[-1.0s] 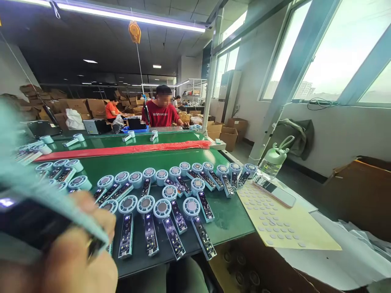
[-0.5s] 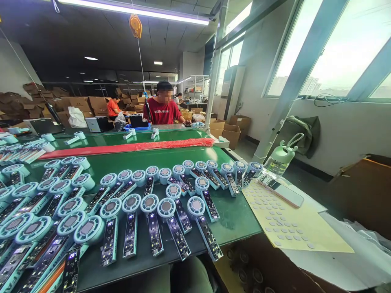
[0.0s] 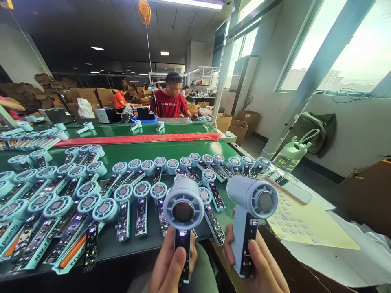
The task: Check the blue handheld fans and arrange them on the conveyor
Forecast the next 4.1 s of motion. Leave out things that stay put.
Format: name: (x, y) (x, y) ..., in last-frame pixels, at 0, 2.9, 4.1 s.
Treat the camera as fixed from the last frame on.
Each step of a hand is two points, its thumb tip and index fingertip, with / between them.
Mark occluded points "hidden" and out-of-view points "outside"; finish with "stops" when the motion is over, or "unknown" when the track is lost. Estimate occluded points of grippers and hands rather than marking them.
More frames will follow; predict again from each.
blue handheld fan: (183, 221) (189, 135) (168, 137)
blue handheld fan: (251, 216) (191, 134) (175, 133)
left hand: (182, 248)/(189, 235) (102, 160)/(102, 160) unknown
right hand: (250, 236)/(232, 233) (190, 141)/(194, 143) (155, 142)/(158, 140)

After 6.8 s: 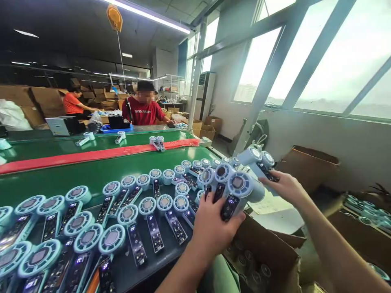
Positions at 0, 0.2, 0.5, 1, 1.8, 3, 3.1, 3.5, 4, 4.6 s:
bunch of three blue fans: (224, 188) (239, 186) (233, 188) (232, 191) (232, 188) (240, 188) stops
bunch of two blue fans: hidden hidden (260, 186) (260, 182) (255, 175) (256, 178) stops
blue handheld fan: hidden (201, 168) (201, 168) (201, 168) (201, 168) (201, 167) (201, 167) (223, 154) (274, 230) (273, 241)
left hand: (242, 214)/(231, 202) (260, 206)/(246, 198) (248, 207)/(239, 200) (260, 222)/(246, 195) (252, 210)/(252, 195) (202, 161)/(198, 158) (203, 159)/(200, 157) (228, 158)/(227, 141) (293, 230)/(266, 197) (314, 268)/(266, 205)

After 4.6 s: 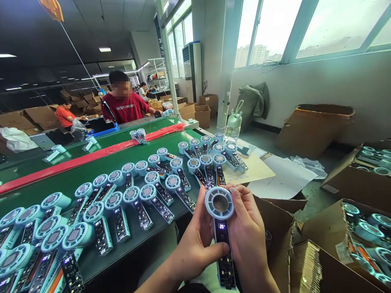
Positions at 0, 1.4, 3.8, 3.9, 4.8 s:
blue handheld fan: (221, 220) (234, 254) hidden hidden hidden
blue handheld fan: (137, 205) (137, 205) (137, 205) (137, 205) (131, 212)
left hand: (233, 248)/(206, 186) (231, 231)/(235, 223) unknown
right hand: (237, 190)/(233, 190) (246, 245)/(245, 235) (216, 222)/(212, 220) (198, 223)/(199, 216) (135, 227)/(139, 216)

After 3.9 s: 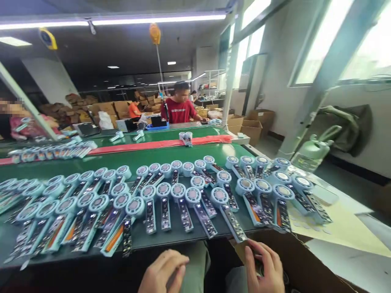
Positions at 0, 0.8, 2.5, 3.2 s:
blue handheld fan: (164, 202) (162, 198) (169, 250) (176, 243)
blue handheld fan: (182, 203) (177, 203) hidden (198, 234)
left hand: (183, 269)/(189, 265) (162, 213)/(159, 190) (165, 260)/(169, 249) (172, 253)/(175, 242)
right hand: (247, 250)/(246, 242) (178, 218)/(182, 209) unknown

